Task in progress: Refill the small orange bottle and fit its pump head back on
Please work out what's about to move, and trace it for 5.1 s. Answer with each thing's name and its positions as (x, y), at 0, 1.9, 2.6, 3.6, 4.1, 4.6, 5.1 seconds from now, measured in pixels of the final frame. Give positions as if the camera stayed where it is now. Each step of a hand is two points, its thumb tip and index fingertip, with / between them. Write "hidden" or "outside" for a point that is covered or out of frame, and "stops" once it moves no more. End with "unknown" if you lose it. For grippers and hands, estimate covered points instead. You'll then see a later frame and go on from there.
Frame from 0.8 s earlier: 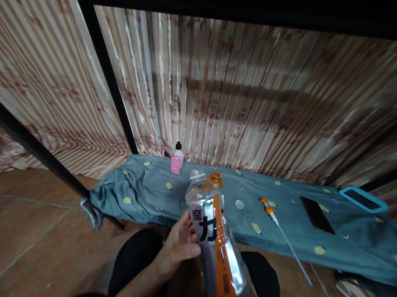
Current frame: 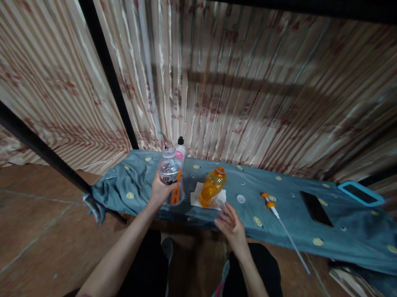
small orange bottle: (212, 187) hidden (236, 179) (211, 182) (201, 178) (203, 176) (200, 167)
white paper tissue: (207, 198) (219, 168) (215, 205) (204, 197) (208, 203) (216, 171) (215, 192)
left hand: (181, 183)/(168, 168) (223, 179)/(219, 171) (210, 190)/(212, 190) (215, 197)/(208, 178) (207, 189)/(201, 178) (210, 188)/(204, 177) (207, 181)/(200, 171)

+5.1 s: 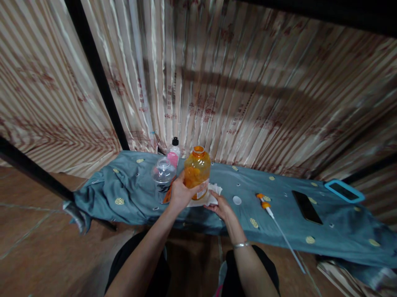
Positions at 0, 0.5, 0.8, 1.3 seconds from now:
small orange bottle: (197, 169) (208, 178) (207, 181) (206, 183)
white paper tissue: (211, 195) (211, 201) (212, 198) (203, 201)
left hand: (204, 184)/(196, 173) (210, 191)/(205, 178) (209, 197)/(201, 178) (175, 202)/(157, 185)
right hand: (211, 189)/(207, 191) (223, 196)/(230, 192) (213, 201)/(222, 189) (213, 200)/(223, 188)

